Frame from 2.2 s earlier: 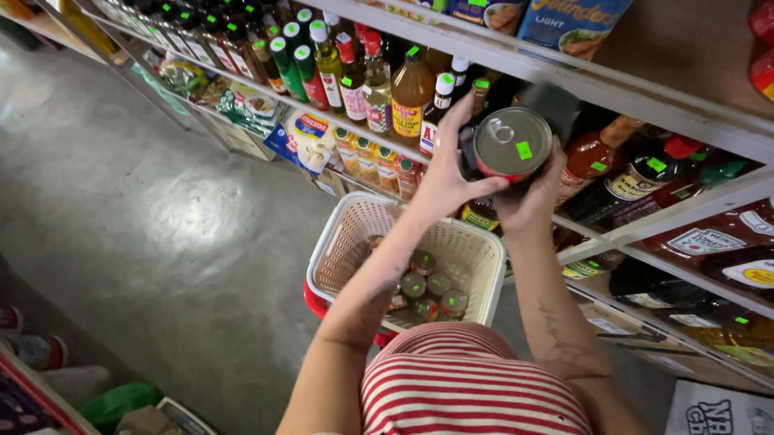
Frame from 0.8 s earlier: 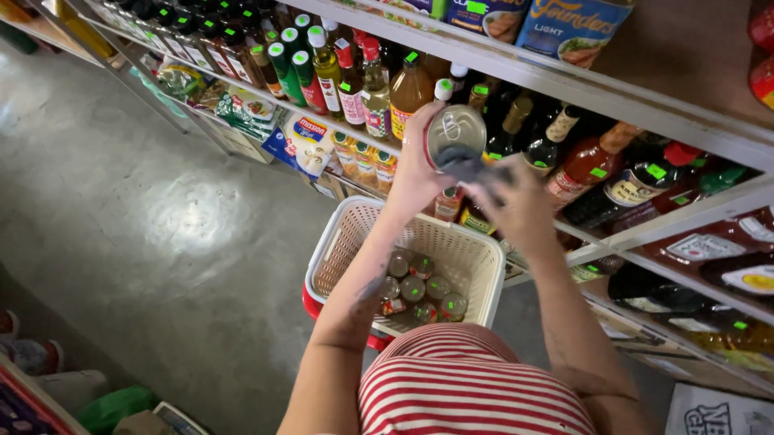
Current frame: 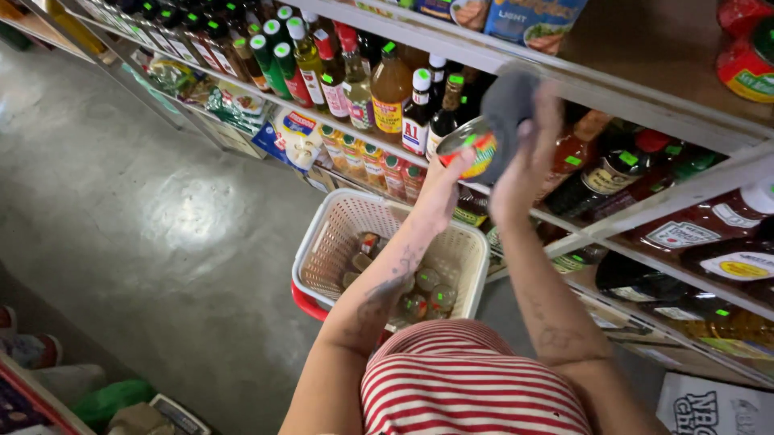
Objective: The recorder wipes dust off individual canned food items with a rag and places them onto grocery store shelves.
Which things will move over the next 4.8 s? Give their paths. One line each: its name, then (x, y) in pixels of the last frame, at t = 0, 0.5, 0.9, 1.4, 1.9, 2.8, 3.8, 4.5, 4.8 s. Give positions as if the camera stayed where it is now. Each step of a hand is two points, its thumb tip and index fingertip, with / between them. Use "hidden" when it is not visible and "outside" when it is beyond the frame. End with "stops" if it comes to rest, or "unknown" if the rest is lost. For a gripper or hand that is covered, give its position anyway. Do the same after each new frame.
red-labeled pull-tab can: (469, 149) (487, 155) (472, 172) (472, 137) (490, 161) (466, 144) (490, 153) (468, 169) (474, 140)
dark gray rag: (505, 115) (494, 209) (551, 142) (499, 162) (530, 145) (517, 159) (516, 117) (483, 132) (496, 166)
left hand: (477, 147)/(472, 129) (514, 201)/(467, 125) (495, 203)/(481, 131) (491, 165)/(451, 113) (503, 212)/(474, 133) (474, 176)/(459, 109) (499, 189)/(473, 125) (501, 204)/(482, 126) (498, 171)/(462, 114)
right hand: (526, 124)/(541, 88) (511, 163)/(496, 160) (475, 161)/(481, 136) (505, 166)/(529, 142) (527, 120)/(527, 107) (508, 160)/(499, 148) (530, 131)/(521, 114) (476, 134)/(476, 104) (524, 142)/(525, 114)

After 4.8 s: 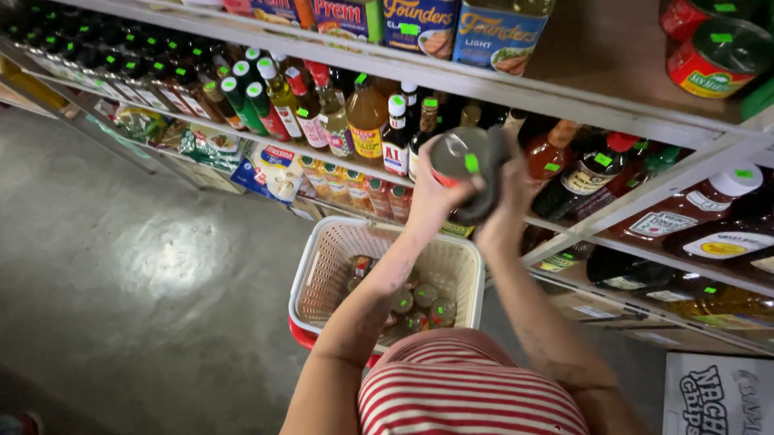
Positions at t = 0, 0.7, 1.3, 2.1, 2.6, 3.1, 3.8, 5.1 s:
red-labeled pull-tab can: (460, 158) (447, 156) (440, 178) (446, 163) (439, 158) (466, 159) (474, 181) (493, 177)
dark gray rag: (486, 181) (493, 178) (472, 153) (499, 162) (478, 153) (467, 216) (490, 159) (520, 160)
left hand: (488, 185)/(443, 135) (467, 188)/(427, 124) (459, 205)/(442, 143) (462, 192)/(432, 134) (468, 189)/(421, 135) (484, 197)/(445, 138) (493, 224)/(480, 145) (509, 210)/(499, 141)
right hand: (509, 156)/(504, 129) (496, 160)/(500, 150) (451, 173)/(443, 163) (492, 162)/(480, 145) (493, 147)/(495, 131) (492, 172)/(479, 159) (502, 147)/(504, 131) (512, 151)/(523, 150)

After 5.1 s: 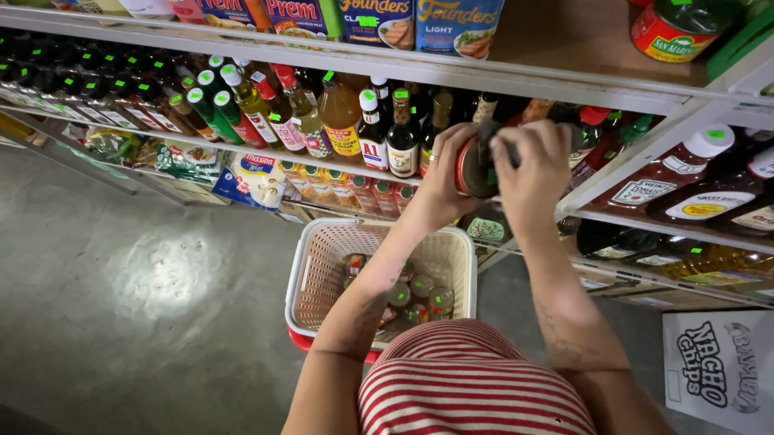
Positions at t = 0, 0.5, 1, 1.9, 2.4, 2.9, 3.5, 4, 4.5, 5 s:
red-labeled pull-tab can: (473, 167) (465, 166) (464, 147) (471, 146) (474, 161) (452, 154) (423, 139) (444, 166) (444, 148) (462, 142)
dark gray rag: (498, 147) (541, 126) (494, 180) (514, 139) (514, 157) (514, 173) (489, 168) (479, 142) (479, 153) (492, 198)
left hand: (491, 198)/(476, 130) (482, 196)/(470, 129) (478, 174)/(449, 115) (494, 191)/(449, 115) (493, 210)/(458, 126) (473, 193)/(431, 121) (450, 166)/(401, 116) (471, 207)/(438, 132) (473, 176)/(425, 119) (490, 187)/(443, 108)
right hand: (490, 138)/(500, 137) (481, 140)/(488, 143) (487, 171)/(495, 173) (520, 139)/(493, 125) (516, 142)/(484, 140) (511, 151)/(514, 157) (482, 168)/(495, 136) (477, 132)/(488, 107) (500, 123)/(486, 107) (497, 160)/(507, 150)

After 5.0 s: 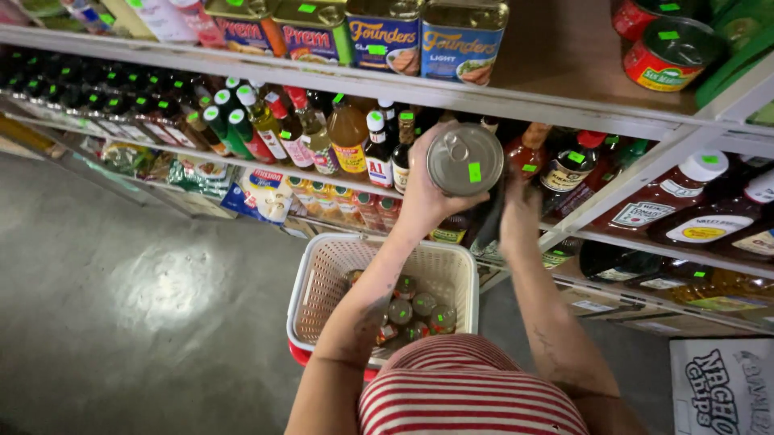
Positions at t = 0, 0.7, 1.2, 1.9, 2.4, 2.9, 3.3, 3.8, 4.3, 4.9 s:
red-labeled pull-tab can: (464, 161) (447, 158) (450, 145) (654, 84) (698, 78) (668, 70) stops
dark gray rag: (493, 215) (499, 148) (480, 176) (633, 160) (670, 143) (704, 154) (660, 152) (657, 160) (506, 231) (402, 256)
left hand: (491, 204)/(447, 128) (466, 190)/(437, 126) (468, 168)/(433, 128) (655, 144)/(629, 45) (717, 101)/(705, 48) (687, 96)/(687, 22) (705, 7)/(693, 10) (647, 22)/outside (551, 129)/(572, 95) (382, 255)/(379, 260)
right hand: (499, 179)/(509, 169) (488, 171)/(490, 150) (492, 183)/(490, 170) (621, 131)/(692, 101) (685, 128)/(741, 63) (720, 144)/(728, 132) (676, 132)/(700, 71) (675, 144)/(705, 79) (507, 211)/(492, 192) (408, 255)/(410, 242)

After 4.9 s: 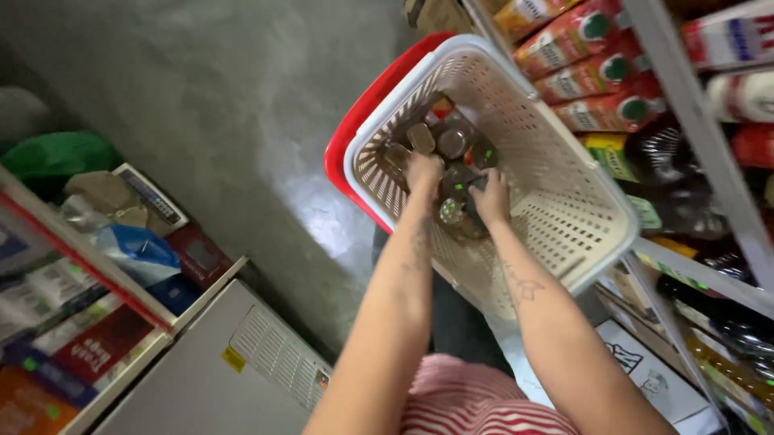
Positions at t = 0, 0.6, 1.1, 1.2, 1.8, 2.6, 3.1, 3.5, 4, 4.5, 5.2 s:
dark gray rag: (462, 187) (487, 193) (530, 203) (645, 220) outside outside outside outside outside outside outside
red-labeled pull-tab can: hidden hidden (473, 191) (534, 189) (697, 260) outside outside outside outside outside outside
left hand: (436, 162)/(427, 163) (440, 183)/(443, 178) (475, 156)/(503, 177) (531, 132)/(563, 158) outside outside outside outside outside outside outside
right hand: (470, 192)/(485, 178) (464, 201)/(466, 187) (502, 231)/(565, 168) (615, 223)/(711, 190) outside outside outside outside outside outside outside

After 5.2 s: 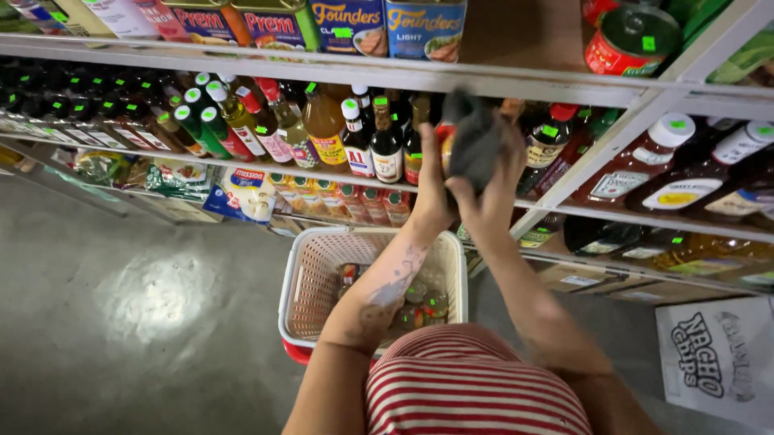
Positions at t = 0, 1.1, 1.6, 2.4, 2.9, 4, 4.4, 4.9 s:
dark gray rag: (474, 143) (458, 155) (485, 151) (452, 165) (506, 143) (494, 129) (471, 159) (509, 146)
red-labeled pull-tab can: (446, 147) (437, 164) (430, 160) (457, 161) (476, 162) (462, 137) (462, 121) (462, 119)
left hand: (423, 109)/(477, 113) (416, 121)/(457, 132) (393, 122)/(439, 133) (440, 155)/(453, 147) (499, 183)/(486, 116) (487, 173)/(440, 86) (472, 161)/(411, 82) (493, 157)/(420, 81)
right hand: (466, 159)/(501, 127) (451, 166)/(451, 145) (477, 152)/(479, 149) (446, 160)/(461, 149) (518, 127)/(494, 125) (486, 137)/(507, 150) (463, 174)/(482, 180) (508, 155)/(517, 143)

